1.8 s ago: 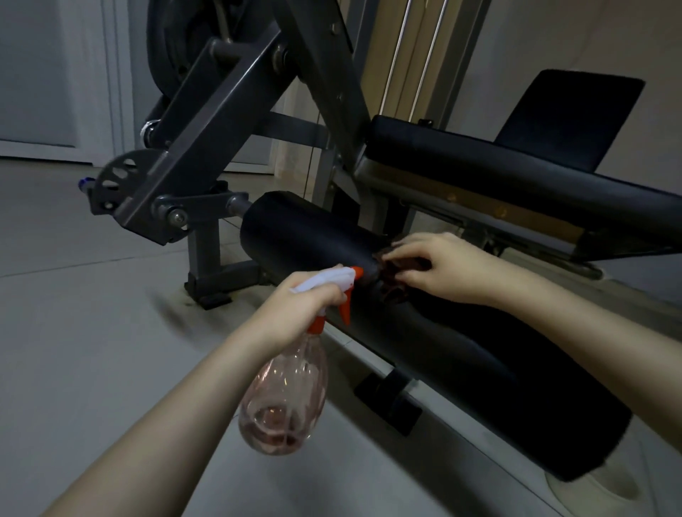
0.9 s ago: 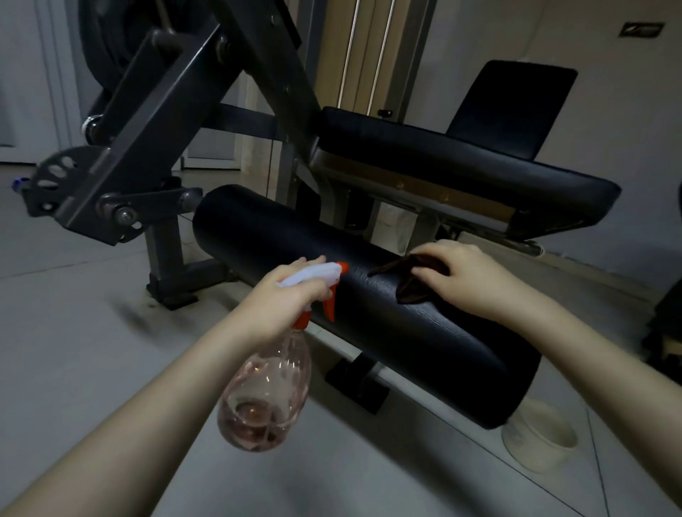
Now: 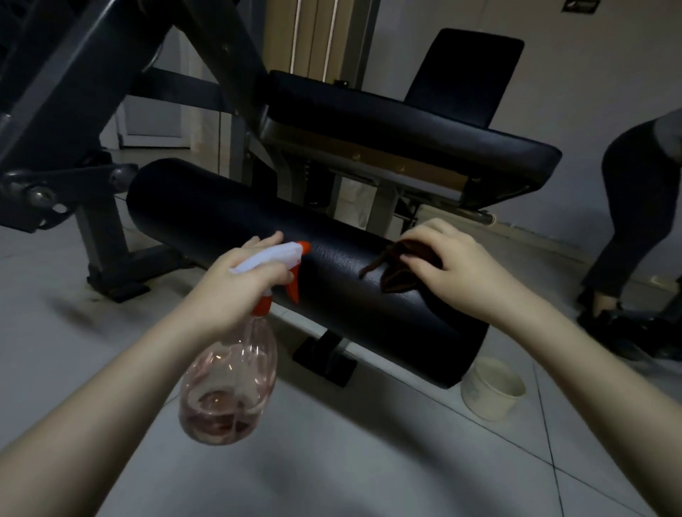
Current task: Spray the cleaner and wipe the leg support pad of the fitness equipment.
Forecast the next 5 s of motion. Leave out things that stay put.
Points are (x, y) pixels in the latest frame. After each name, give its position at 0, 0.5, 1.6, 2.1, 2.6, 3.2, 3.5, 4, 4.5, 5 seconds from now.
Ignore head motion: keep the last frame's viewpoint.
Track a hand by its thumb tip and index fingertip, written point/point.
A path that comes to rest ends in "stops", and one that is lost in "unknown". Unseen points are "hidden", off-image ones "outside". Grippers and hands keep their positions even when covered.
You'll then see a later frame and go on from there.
pink spray bottle with white and red trigger: (237, 362) (235, 365) (210, 358) (186, 333) (179, 337) (167, 327) (185, 337) (171, 330) (175, 337) (179, 333)
dark brown cloth: (405, 267) (413, 274) (351, 240) (302, 220) (219, 198) (237, 182) (224, 178) (158, 161) (217, 196) (247, 175)
left hand: (291, 273)/(303, 232) (291, 281)/(305, 243) (258, 264)/(262, 227) (208, 237)/(216, 216) (210, 245)/(216, 223) (192, 238)/(195, 215) (199, 255)/(204, 221) (198, 256)/(202, 228) (197, 251)/(204, 219) (209, 249)/(214, 215)
right hand: (401, 254)/(391, 241) (399, 291)/(398, 259) (341, 240)/(327, 209) (296, 223)/(286, 198) (214, 201)/(206, 176) (230, 185)/(228, 168) (213, 181)/(212, 159) (148, 158)/(149, 142) (216, 206)/(208, 172) (244, 187)/(246, 173)

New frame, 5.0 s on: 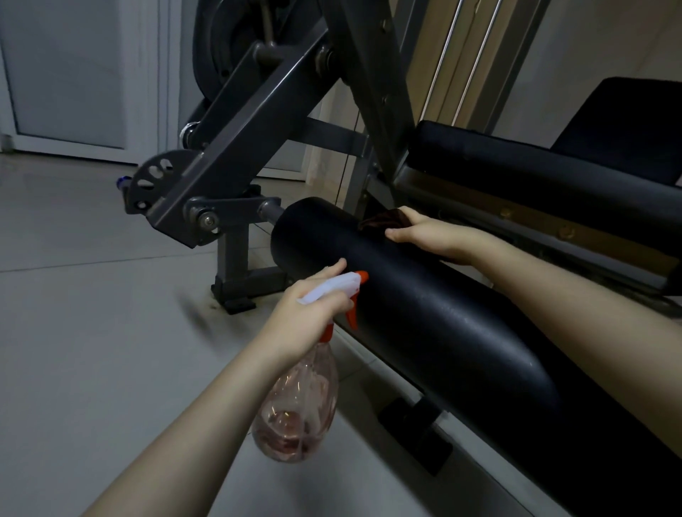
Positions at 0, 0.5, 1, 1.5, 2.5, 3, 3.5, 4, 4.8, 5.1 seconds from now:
pink spray bottle with white and red trigger: (302, 386) (313, 381) (308, 384) (327, 411) (394, 484) (368, 467) outside outside outside outside
dark brown cloth: (384, 222) (320, 207) (353, 228) (423, 266) outside outside outside (664, 408) outside outside
left hand: (349, 301)/(353, 262) (352, 298)/(357, 262) (356, 298)/(357, 262) (406, 315)/(397, 276) (504, 383)/(508, 371) (488, 376)/(474, 369) (575, 469)/(534, 449) outside outside outside
right hand: (380, 234)/(382, 219) (317, 208)/(313, 187) (356, 231)/(346, 217) (425, 275)/(408, 257) outside/(672, 417) outside/(654, 393) outside/(623, 351) (662, 394)/(625, 344) outside outside

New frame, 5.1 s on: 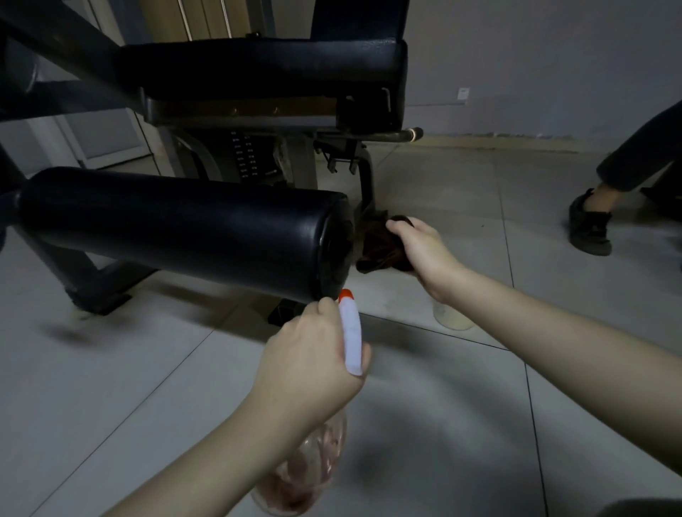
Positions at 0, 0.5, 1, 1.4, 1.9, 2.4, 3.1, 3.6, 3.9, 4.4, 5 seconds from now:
pink spray bottle with white and red trigger: (311, 442) (309, 430) (297, 424) (270, 431) (259, 439) (250, 441) (260, 431) (258, 421) (248, 423) (179, 403) (124, 428)
dark brown cloth: (384, 245) (402, 246) (354, 265) (351, 216) (342, 253) (334, 263) (358, 264) (347, 296) (343, 213) (246, 193) (153, 202)
left hand: (359, 318)/(345, 322) (347, 318)/(332, 322) (324, 320)/(313, 326) (299, 320)/(278, 331) (287, 324)/(269, 336) (277, 330)/(257, 338) (273, 322)/(259, 334) (272, 311)/(256, 326) (261, 312)/(246, 326) (199, 314)/(188, 321) (129, 303)/(130, 330)
right hand: (386, 222)/(379, 226) (411, 218)/(399, 222) (350, 254)/(354, 232) (355, 204)/(351, 191) (334, 258)/(349, 227) (318, 282)/(332, 242) (360, 252)/(353, 250) (341, 266)/(337, 279) (324, 179)/(320, 203) (213, 183)/(215, 175) (124, 203)/(114, 171)

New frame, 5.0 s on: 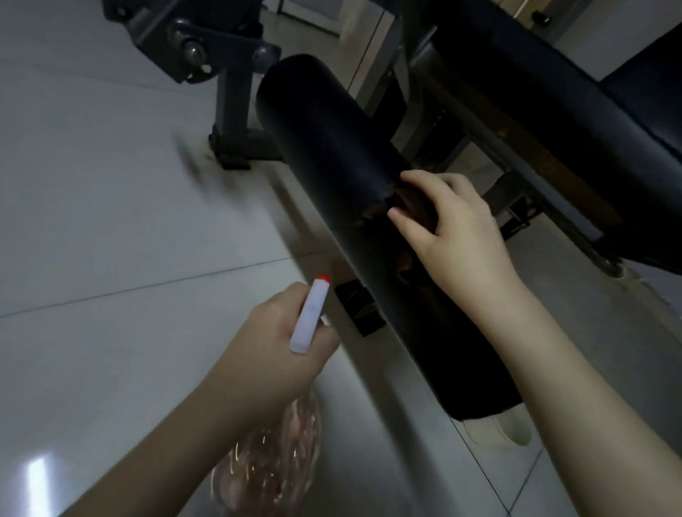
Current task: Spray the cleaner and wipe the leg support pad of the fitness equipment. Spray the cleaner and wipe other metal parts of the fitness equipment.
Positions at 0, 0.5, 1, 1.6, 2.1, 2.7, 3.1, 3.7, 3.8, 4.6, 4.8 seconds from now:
pink spray bottle with white and red trigger: (273, 439) outside hidden hidden hidden outside outside outside outside outside outside
dark brown cloth: (410, 219) (261, 198) hidden hidden hidden outside outside outside outside outside outside
left hand: (334, 312)/(312, 326) (187, 201)/(154, 202) unknown
right hand: (390, 204)/(401, 159) (272, 150)/(241, 181) unknown

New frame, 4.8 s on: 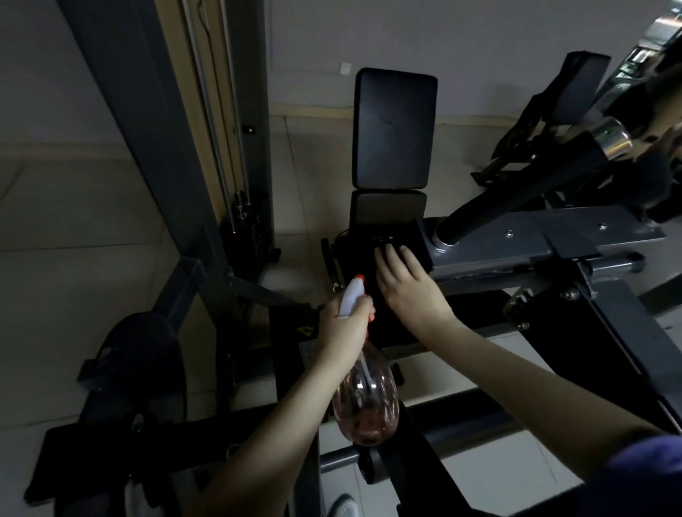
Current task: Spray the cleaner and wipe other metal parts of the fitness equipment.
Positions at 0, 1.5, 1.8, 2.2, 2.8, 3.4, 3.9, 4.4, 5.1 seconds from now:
pink spray bottle with white and red trigger: (365, 382) (358, 406) (348, 413) (390, 409) (434, 384) (408, 409) (390, 409) (382, 401) (385, 410)
dark brown cloth: (390, 256) (386, 292) (448, 337) (493, 363) (511, 368) (502, 367) (484, 295) (476, 291) (461, 284)
left hand: (366, 294)/(360, 270) (368, 315)/(369, 332) (370, 327)/(366, 342) (439, 345)/(431, 350) (484, 321)/(469, 331) (431, 329)/(428, 343) (406, 328)/(401, 340) (399, 324)/(393, 332) (405, 331)/(399, 336)
right hand: (389, 290)/(380, 260) (416, 326)/(411, 319) (436, 332)/(441, 318) (488, 322)/(482, 343) (511, 330)/(504, 348) (513, 328)/(491, 343) (498, 275)/(478, 283) (496, 280)/(482, 284) (479, 274)/(486, 279)

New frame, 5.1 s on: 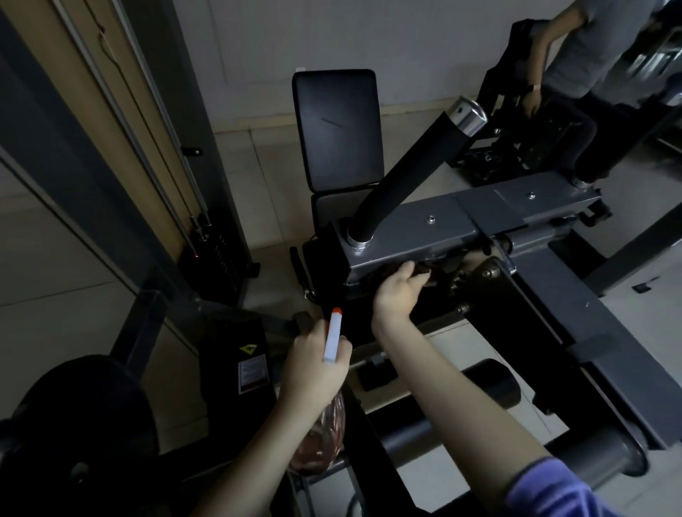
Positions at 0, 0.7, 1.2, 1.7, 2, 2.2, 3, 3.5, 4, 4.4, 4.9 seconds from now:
pink spray bottle with white and red trigger: (323, 421) (305, 434) (295, 434) (299, 435) (313, 426) (322, 417) (324, 406) (317, 420) (306, 433) (294, 456) (282, 507)
dark brown cloth: (399, 277) (376, 295) (395, 313) (366, 294) (363, 302) (422, 280) (411, 277) (404, 286) (411, 293) (376, 293) (349, 319)
left hand: (338, 336)/(333, 342) (314, 344)/(314, 350) (303, 338)/(298, 352) (307, 342)/(309, 348) (326, 338)/(322, 345) (335, 332)/(332, 343) (338, 326)/(333, 335) (328, 335)/(326, 341) (314, 342)/(312, 349) (307, 359)/(306, 364) (304, 402)/(304, 410)
right hand: (411, 265)/(425, 268) (382, 306)/(370, 286) (410, 291)/(386, 302) (347, 281)/(378, 277) (377, 291)/(363, 298) (437, 266)/(420, 282) (432, 269)/(428, 272) (405, 285)/(409, 285) (423, 275)/(400, 284) (373, 287)/(372, 296) (343, 297)/(336, 303)

